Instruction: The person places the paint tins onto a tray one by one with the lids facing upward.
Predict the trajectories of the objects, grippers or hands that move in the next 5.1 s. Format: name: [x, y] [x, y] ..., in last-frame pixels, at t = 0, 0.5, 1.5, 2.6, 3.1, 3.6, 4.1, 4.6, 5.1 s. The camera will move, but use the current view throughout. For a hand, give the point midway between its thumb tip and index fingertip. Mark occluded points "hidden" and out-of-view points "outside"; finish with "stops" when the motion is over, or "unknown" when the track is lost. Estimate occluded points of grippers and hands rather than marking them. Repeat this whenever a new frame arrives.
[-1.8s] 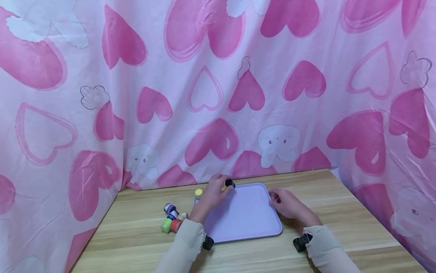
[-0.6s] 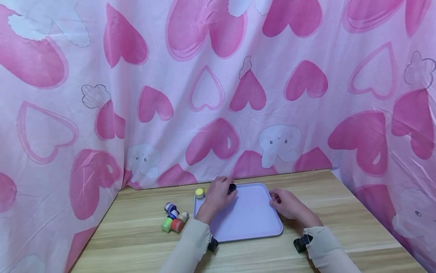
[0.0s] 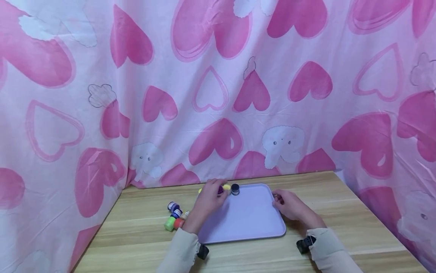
indigo paint tin: [173, 207] [173, 207] hidden [172, 206] [174, 203] [181, 197] [191, 196] [197, 199] [201, 201]
left hand: [227, 187] [207, 190] [179, 195] [177, 210] [178, 202] [185, 198] [194, 197] [200, 199] [204, 201]

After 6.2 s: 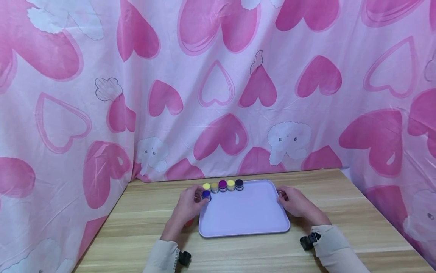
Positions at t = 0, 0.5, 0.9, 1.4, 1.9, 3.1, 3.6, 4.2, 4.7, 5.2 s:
tan paint tin: [191, 210] [191, 210] [191, 210] [191, 207] [191, 204] [196, 191] [206, 190] [211, 187] [214, 191] [215, 196]
left hand: [206, 197] [195, 194] [189, 199] [196, 209] [196, 206] [199, 190] [207, 190] [211, 186] [218, 192] [216, 195]

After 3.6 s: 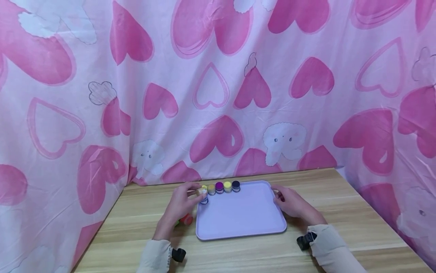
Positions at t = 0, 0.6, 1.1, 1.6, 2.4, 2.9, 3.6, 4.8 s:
tan paint tin: [202, 192] [207, 189] [210, 193] [211, 198] stops
blue paint tin: [176, 211] [176, 211] [176, 211] [176, 211] hidden hidden [179, 212] [183, 202]
left hand: [204, 192] [208, 188] [214, 194] [213, 197] [202, 190] [191, 197] [182, 208] [187, 204]

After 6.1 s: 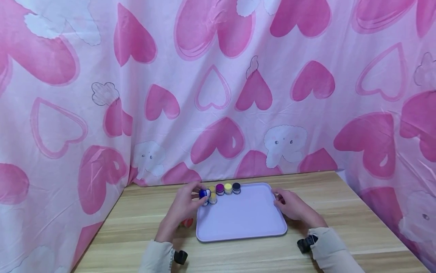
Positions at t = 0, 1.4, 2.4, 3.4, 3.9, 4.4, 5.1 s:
blue paint tin: [204, 194] [220, 195] stops
red paint tin: [188, 222] [188, 222] [188, 222] [188, 222] [188, 221] [187, 219] [190, 208]
left hand: [207, 195] [225, 197] [216, 198] [194, 207] [190, 218] [191, 225] [193, 210]

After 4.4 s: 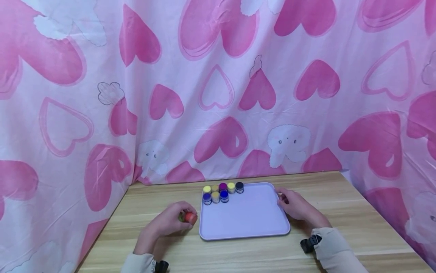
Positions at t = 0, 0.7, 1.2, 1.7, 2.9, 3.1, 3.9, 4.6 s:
red paint tin: [190, 218] [194, 206] [199, 203] [204, 200] [227, 191] [230, 191] [233, 194] [232, 194]
left hand: [194, 224] [196, 208] [202, 204] [208, 200] [230, 191] [232, 191] [233, 196] [227, 195]

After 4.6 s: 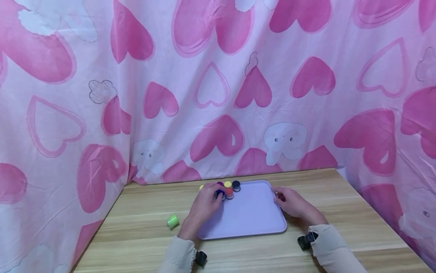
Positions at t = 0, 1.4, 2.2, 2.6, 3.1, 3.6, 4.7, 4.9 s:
green paint tin: [173, 221] hidden [172, 220] [175, 219] [182, 210] [192, 200] [223, 185] [228, 187]
left hand: [224, 194] [189, 209] [180, 225] [181, 224] [187, 212] [195, 203] [227, 186] [232, 188]

